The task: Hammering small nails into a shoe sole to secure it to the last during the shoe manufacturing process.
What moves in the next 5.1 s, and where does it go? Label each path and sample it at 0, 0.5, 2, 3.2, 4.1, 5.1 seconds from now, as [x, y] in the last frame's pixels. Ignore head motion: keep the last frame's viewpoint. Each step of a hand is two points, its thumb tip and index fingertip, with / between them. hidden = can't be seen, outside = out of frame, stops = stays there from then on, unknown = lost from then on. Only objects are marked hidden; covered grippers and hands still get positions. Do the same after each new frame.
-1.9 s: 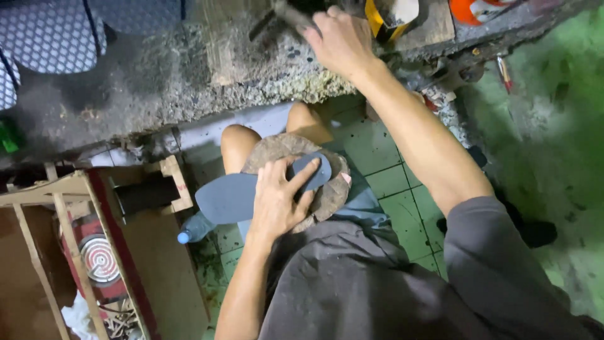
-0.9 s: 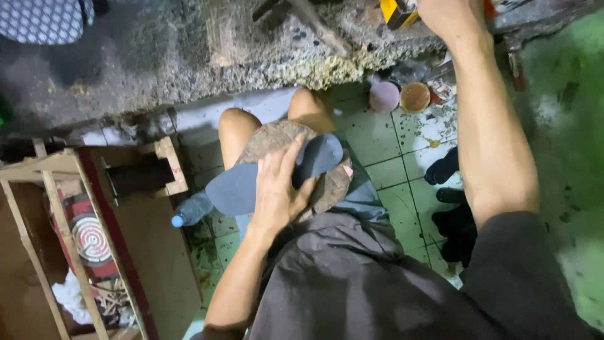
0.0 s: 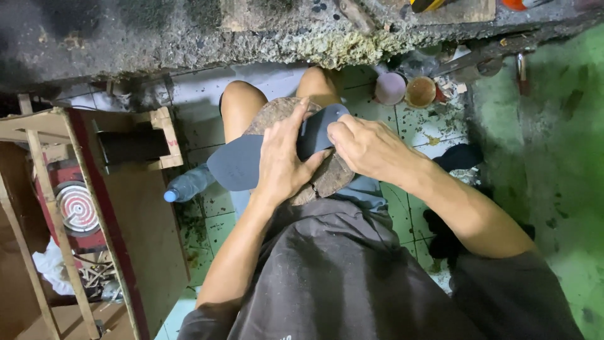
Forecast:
hammer with wooden handle: [353, 12] [353, 12] [434, 216] outside stops
left hand: [323, 154]/[303, 99] [322, 152]/[302, 99] [323, 153]/[299, 98] [328, 156]/[312, 112] [330, 164]/[317, 117] [324, 164]/[316, 108]
right hand: [339, 137]/[333, 133] [334, 141]/[328, 135] [381, 204]/[383, 201] outside unknown

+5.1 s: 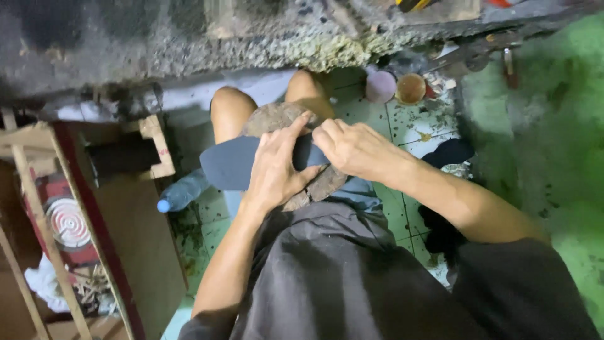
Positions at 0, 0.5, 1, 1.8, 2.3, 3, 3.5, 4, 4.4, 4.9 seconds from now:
hammer with wooden handle: [342, 16] [342, 16] [342, 16] [342, 16] [342, 16] [321, 29] [399, 179] [415, 224] [359, 24] outside
dark gray shoe sole: [269, 161] [275, 157] [274, 159] [272, 157] [270, 156] [273, 155] [276, 159] [273, 160] [278, 158] [285, 156]
left hand: [318, 168]/[308, 112] [320, 167]/[301, 112] [321, 165]/[292, 107] [320, 166]/[294, 107] [320, 162]/[294, 103] [318, 163]/[291, 105] [318, 167]/[292, 101] [315, 167]/[292, 103] [324, 166]/[305, 112] [322, 168]/[311, 119]
right hand: [329, 145]/[325, 141] [300, 11]/outside [315, 136]/[311, 127] [326, 134]/[326, 136] [320, 141]/[318, 137] [340, 56]/[344, 25] [382, 185]/[382, 174] [380, 208]/[384, 209] [362, 43]/[372, 53] [324, 168]/[328, 129]

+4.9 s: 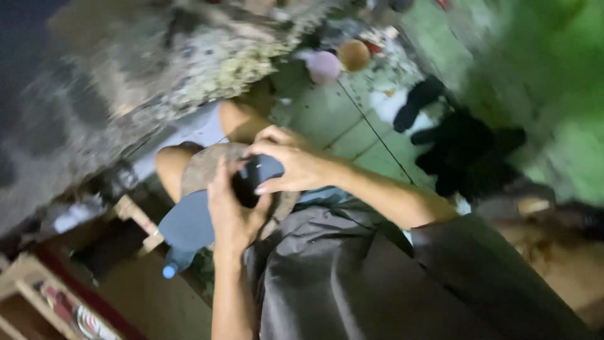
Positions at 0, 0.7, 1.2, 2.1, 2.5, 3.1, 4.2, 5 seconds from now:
dark gray shoe sole: [219, 200] [354, 144] [393, 158] hidden hidden hidden hidden hidden
left hand: [267, 190]/[227, 155] [379, 156]/[329, 101] [392, 173]/[383, 144] [308, 197]/[304, 181] [273, 179]/[271, 167] [259, 195]/[257, 176] [268, 188]/[238, 150] [273, 190]/[217, 147]
right hand: [259, 195]/[248, 156] [335, 205]/[349, 154] [399, 159]/[401, 159] [345, 177]/[347, 180] [319, 71]/[312, 61] unknown

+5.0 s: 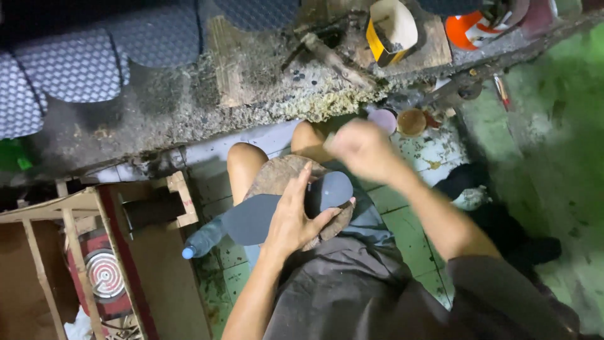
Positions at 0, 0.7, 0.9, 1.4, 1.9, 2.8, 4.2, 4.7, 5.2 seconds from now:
hammer with wooden handle: [330, 59] [330, 59] [330, 59] [330, 59] [330, 59] [330, 59] [487, 271] [336, 193] [318, 78]
dark gray shoe sole: [285, 210] [285, 208] [274, 206] [273, 204] [271, 207] [271, 210] [266, 211] [267, 212] [270, 214]
left hand: [335, 212]/[307, 160] [330, 210]/[311, 161] [318, 209]/[305, 165] [317, 206]/[304, 167] [314, 210]/[302, 170] [316, 209]/[308, 174] [308, 207]/[299, 173] [309, 206]/[300, 172] [333, 193]/[306, 170]
right hand: [335, 143]/[339, 149] [395, 41]/[399, 38] [389, 32]/[393, 27] [403, 10]/[399, 4] [345, 148]/[340, 145] [333, 191]/[329, 193] [397, 247]/[402, 244] [342, 207]/[354, 210] [338, 40]/[342, 55]

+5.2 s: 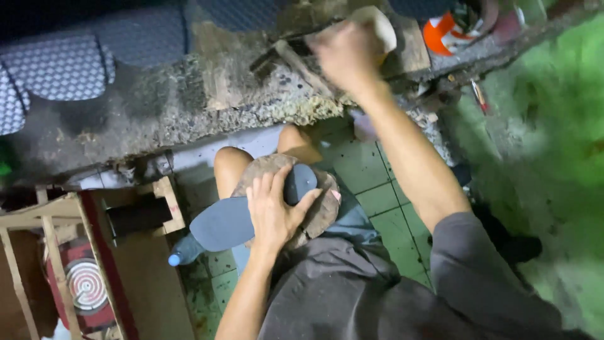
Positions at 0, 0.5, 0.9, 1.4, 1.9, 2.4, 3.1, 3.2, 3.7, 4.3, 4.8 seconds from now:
hammer with wooden handle: [298, 66] [298, 66] [298, 66] [298, 66] [298, 66] [286, 59] [331, 188] [387, 186] [395, 243] [294, 46] [310, 65]
dark gray shoe sole: [255, 212] [254, 205] [250, 197] [252, 200] [250, 204] [255, 211] [257, 211] [254, 214] [258, 215] [256, 215] [259, 210]
left hand: [317, 190]/[290, 167] [319, 195]/[295, 166] [312, 200]/[293, 162] [307, 209]/[292, 171] [307, 208]/[292, 170] [312, 212]/[292, 177] [307, 215]/[292, 179] [306, 215]/[291, 180] [309, 214]/[293, 179] [314, 211]/[293, 180] [314, 208]/[292, 177]
right hand: [321, 42]/[325, 57] [374, 42]/[380, 43] [343, 81]/[343, 83] [312, 172]/[307, 171] [314, 178]/[314, 178] [287, 69]/[300, 69] [345, 210]/[346, 206] [364, 215]/[362, 220] [340, 222]/[346, 212] [302, 46]/[318, 62] [377, 52]/[369, 45]

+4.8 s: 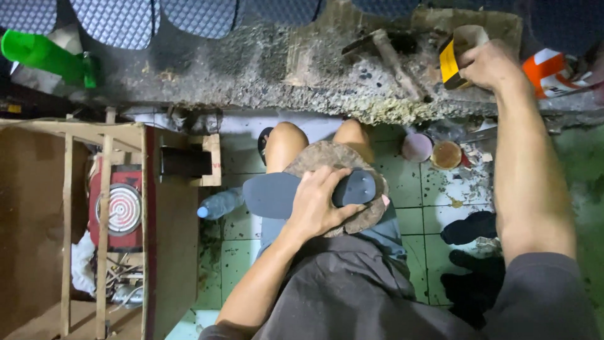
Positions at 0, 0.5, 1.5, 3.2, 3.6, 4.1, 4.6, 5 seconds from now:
hammer with wooden handle: [394, 62] [394, 62] [394, 62] [392, 78] [414, 262] [432, 282] [382, 185] [393, 49]
left hand: [361, 208]/[349, 171] [360, 209]/[352, 165] [350, 194]/[348, 157] [351, 198]/[345, 157] [350, 198]/[357, 184] [352, 199]/[351, 163] [354, 195]/[350, 160] [369, 193]/[355, 155]
right hand: [463, 73]/[456, 64] [465, 60]/[468, 53] [469, 65]/[474, 61] [387, 90]/[390, 76] [415, 260]/[419, 258] [378, 236]/[390, 241] [391, 205]/[398, 212] [398, 57]/[412, 72]

